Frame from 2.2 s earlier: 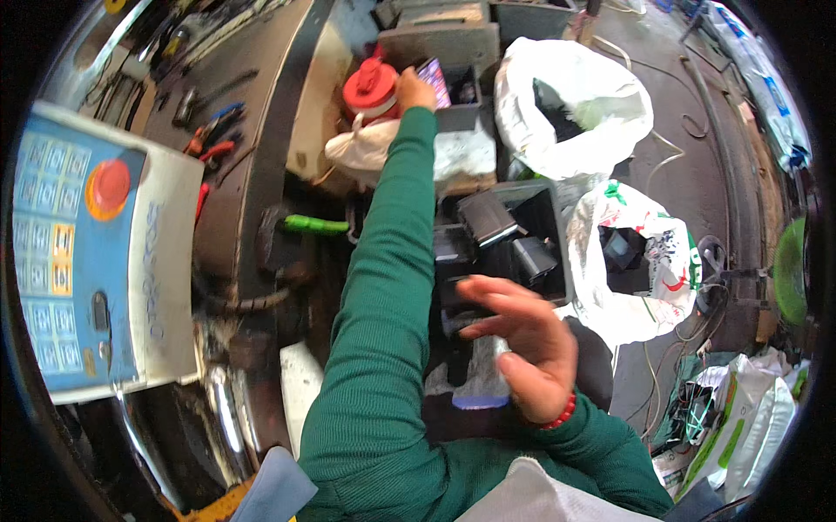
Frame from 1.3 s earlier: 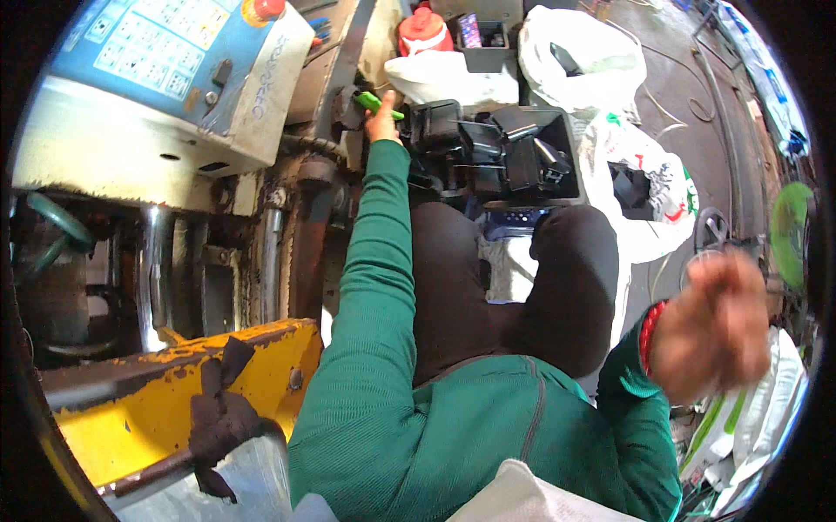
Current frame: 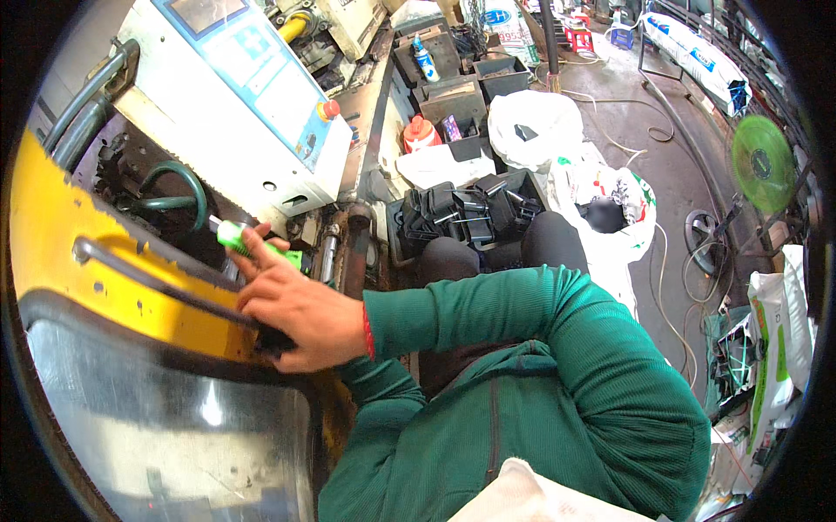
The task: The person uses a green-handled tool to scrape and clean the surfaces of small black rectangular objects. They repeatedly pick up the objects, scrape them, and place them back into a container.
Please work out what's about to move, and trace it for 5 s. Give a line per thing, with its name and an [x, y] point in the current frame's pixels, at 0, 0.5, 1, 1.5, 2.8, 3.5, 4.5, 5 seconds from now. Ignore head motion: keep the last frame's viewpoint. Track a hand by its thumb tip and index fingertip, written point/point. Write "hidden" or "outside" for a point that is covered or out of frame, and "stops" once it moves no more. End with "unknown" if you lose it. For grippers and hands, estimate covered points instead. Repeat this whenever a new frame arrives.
green utility knife: [259, 248] [228, 323] [359, 216] [497, 153] [570, 149] [581, 282] [551, 311] [591, 294]
yellow sliding machine door with window: [163, 398] outside outside outside outside outside outside [220, 373]
black plastic sleeve case: hidden hidden hidden [98, 311] [99, 291] [462, 251] [503, 289] [522, 285]
black plastic rimmed case: hidden hidden hidden hidden hidden [483, 306] [530, 311] [522, 315]
left hand: [245, 237]/[237, 227] [203, 322]/[205, 279] [108, 273]/[110, 291] [114, 304]/[115, 311] [120, 279]/[120, 285] [450, 264]/[441, 257] unknown
right hand: [280, 360]/[248, 317] [276, 337]/[226, 269] [398, 214]/[394, 214] [494, 193]/[484, 200] [547, 163]/[538, 163] [579, 248]/[542, 243] [549, 287]/[531, 287] [546, 298]/[532, 293]

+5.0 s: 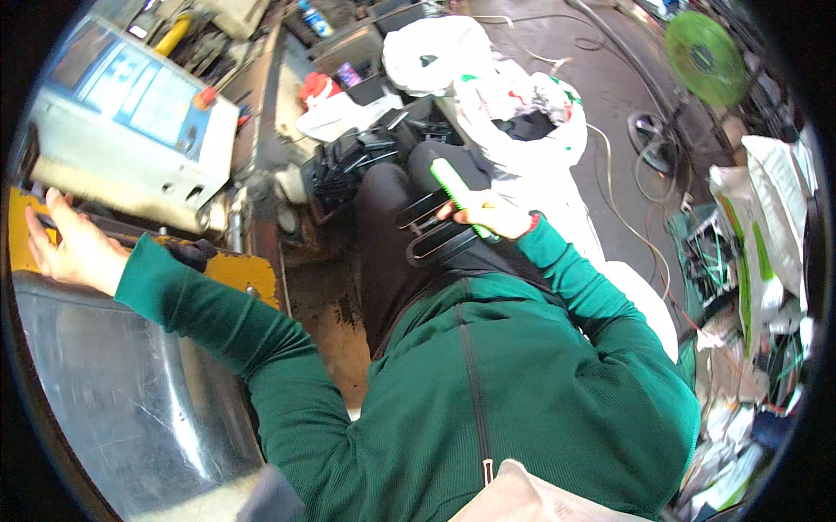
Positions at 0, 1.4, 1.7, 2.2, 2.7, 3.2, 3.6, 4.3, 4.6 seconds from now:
green utility knife: [462, 198] [301, 234] [332, 233] [402, 225] [388, 223] [375, 238] [426, 222] [412, 144] [378, 39]
yellow sliding machine door with window: [144, 372] [183, 342] stops
plain white sack: [640, 307] [601, 315] [604, 276] [608, 243] stops
black plastic sleeve case: [427, 210] [427, 238] [427, 238] [429, 241] [423, 223] [418, 227] [417, 234] [417, 247] [417, 247]
black plastic rimmed case: [441, 243] [438, 272] [438, 272] [448, 274] [476, 243] [537, 220] [540, 215] [552, 204] [556, 183]
thin black plastic sprue: hidden hidden hidden [437, 255] [476, 250] [513, 245] [506, 222] [429, 64] [393, 8]
left hand: [58, 189]/[41, 200] [314, 209]/[314, 200] [362, 218]/[358, 208] [432, 225]/[412, 236] [417, 227]/[414, 205] [406, 231]/[399, 230] [451, 227]/[440, 207] [422, 138]/[424, 131] [403, 34]/[390, 26]
right hand: [459, 219]/[444, 217] [623, 240]/[620, 232] [619, 195]/[616, 182] [489, 277]/[476, 238] [484, 212]/[479, 207] [531, 177]/[510, 193] [554, 170]/[526, 184] [547, 165]/[526, 188] [556, 149]/[533, 164]

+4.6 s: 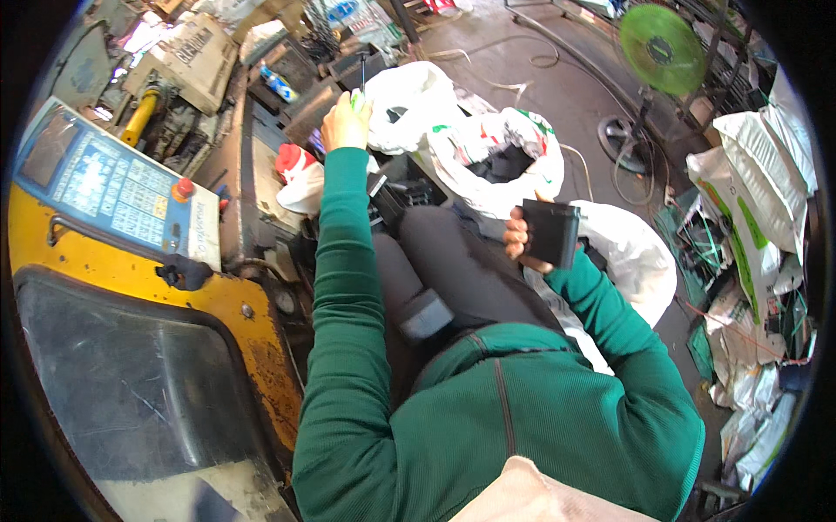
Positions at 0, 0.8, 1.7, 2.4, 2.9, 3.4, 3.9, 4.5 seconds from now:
green utility knife: [353, 107] [458, 313] [449, 352] [399, 313] [409, 306] [420, 285] [424, 299] [467, 318]
black plastic sleeve case: [425, 316] [425, 316] [425, 316] [433, 323] [438, 327] [474, 296] [486, 280] [486, 263]
black plastic rimmed case: [549, 234] [523, 284] [515, 323] [510, 344] [571, 268] hidden hidden hidden
left hand: [377, 99]/[363, 91] [489, 319]/[467, 302] [493, 359]/[487, 340] [444, 307]/[429, 291] [425, 312]/[415, 309] [443, 271]/[448, 264] [452, 304]/[442, 276] [493, 308]/[471, 295]
right hand: [543, 195]/[523, 215] [538, 255]/[503, 258] [532, 290]/[509, 292] [529, 311]/[506, 308] [571, 281]/[575, 250] [499, 273]/[479, 245] [507, 264]/[477, 279] [490, 294]/[483, 252]

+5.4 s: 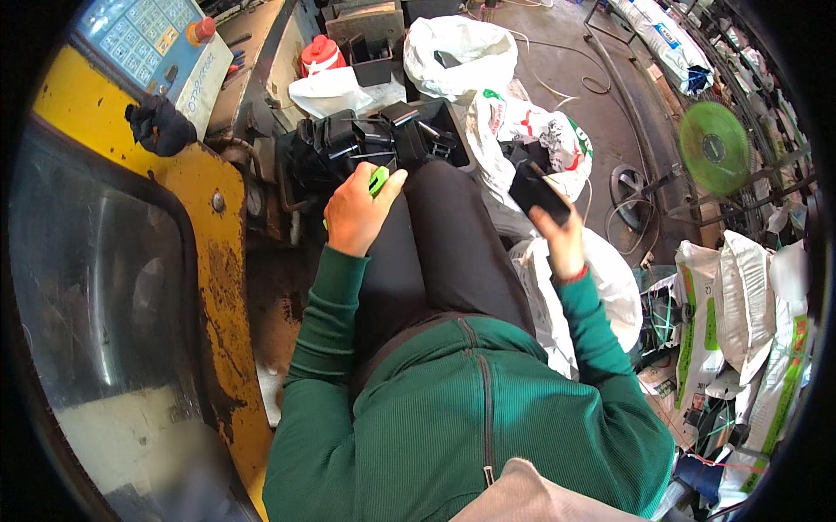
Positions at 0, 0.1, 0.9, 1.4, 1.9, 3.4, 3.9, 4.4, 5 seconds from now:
green utility knife: [370, 187] [368, 173] [356, 113] [378, 202] [413, 298] [507, 142] [486, 282] [432, 339] [428, 327]
black plastic sleeve case: [539, 194] [548, 169] hidden hidden hidden hidden hidden hidden hidden
black plastic sleeve case: hidden hidden [423, 105] [463, 173] [455, 276] [436, 289] stops
black plastic rimmed case: hidden hidden [432, 147] [490, 218] [502, 267] [565, 242] [553, 261] [518, 318] [516, 315]
left hand: [400, 180]/[377, 183] [396, 170]/[376, 167] [389, 107]/[381, 108] [419, 209]/[424, 188] [436, 294]/[448, 266] [537, 158]/[547, 121] [520, 293]/[498, 280] [468, 359]/[474, 336] [469, 347]/[473, 326]
right hand: [533, 216]/[542, 184] [541, 185]/[552, 160] [476, 130]/[474, 123] [495, 197]/[465, 191] [509, 244]/[483, 246] [603, 216]/[552, 202] [583, 257]/[539, 225] [536, 304]/[512, 292] [527, 304]/[504, 300]

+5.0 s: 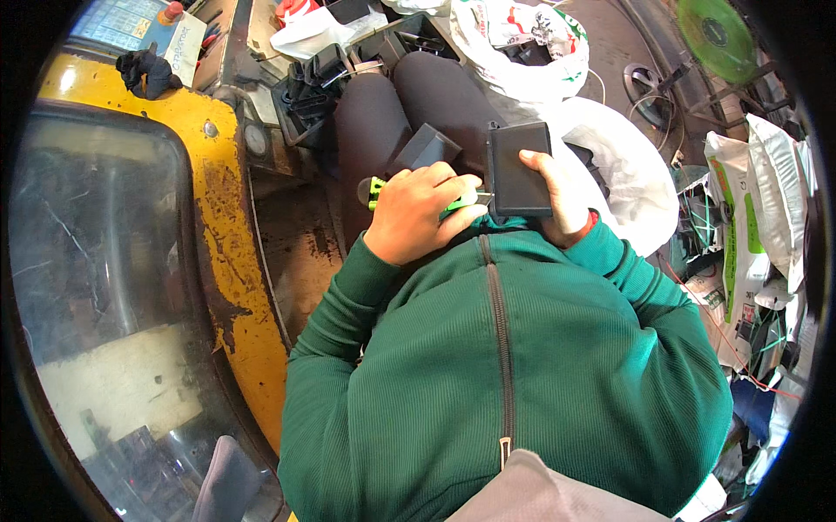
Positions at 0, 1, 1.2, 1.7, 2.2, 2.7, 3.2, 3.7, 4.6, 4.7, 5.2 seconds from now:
green utility knife: [425, 194] [359, 130] [385, 155] [401, 127] [409, 175] [418, 149] [462, 158] [422, 130] [362, 63] [371, 57] [340, 31]
black plastic sleeve case: [425, 151] [425, 151] [428, 164] [458, 110] [497, 125] [486, 122] [492, 107] [491, 120] [534, 16] [532, 23] hidden
black plastic rimmed case: [521, 170] [535, 170] [614, 152] hidden hidden hidden hidden hidden hidden hidden hidden
left hand: [475, 211]/[474, 185] [398, 134]/[374, 120] [411, 165]/[390, 156] [428, 134]/[415, 129] [434, 159]/[441, 144] [443, 124]/[436, 110] [501, 157]/[481, 140] [460, 122]/[441, 116] [389, 57]/[375, 53] [405, 59]/[398, 49] [375, 26]/[369, 23]
right hand: [529, 153]/[505, 156] [545, 165]/[529, 161] [601, 162]/[611, 147] [504, 113]/[478, 102] [508, 132]/[497, 86] [489, 142]/[483, 85] [493, 151]/[488, 85] [489, 161]/[479, 100] [525, 34]/[537, 10] [513, 33]/[536, 12] [453, 58]/[462, 25]

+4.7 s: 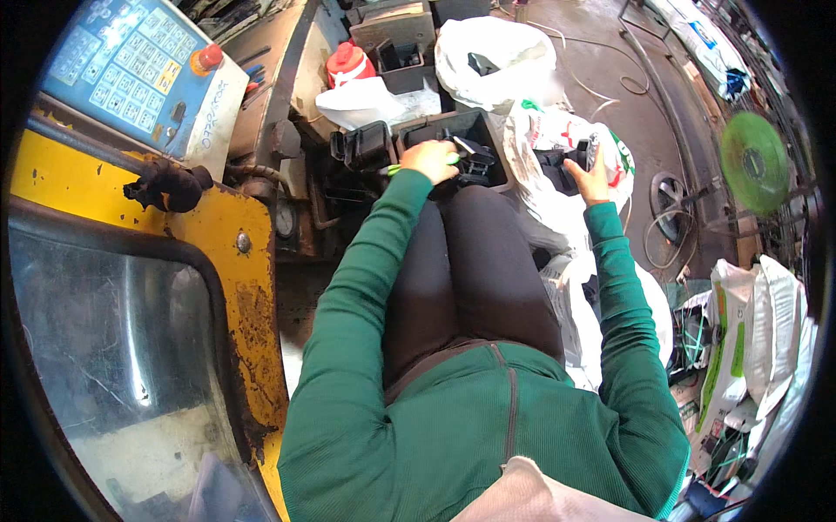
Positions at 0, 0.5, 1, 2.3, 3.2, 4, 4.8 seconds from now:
green utility knife: [415, 162] [391, 135] [383, 264] [420, 293] [374, 276] [492, 269] [461, 373]
black plastic sleeve case: hidden [421, 145] [434, 293] [440, 330] [454, 344] stops
black plastic rimmed case: hidden [435, 174] [506, 271] [560, 294] [578, 291] [587, 279] [546, 350]
thin black plastic sprue: hidden [443, 172] [463, 273] [570, 293] [449, 238] hidden hidden
left hand: [450, 173]/[445, 158] [430, 140]/[423, 133] [422, 222]/[412, 223] [447, 318]/[418, 300] [401, 244]/[401, 233] [518, 282]/[517, 254] [495, 393]/[504, 371]
right hand: [563, 162]/[589, 138] [502, 198]/[518, 155] [514, 269]/[507, 235] [568, 288]/[555, 262] [608, 285]/[586, 236] [630, 255]/[595, 232] [571, 323]/[543, 315]

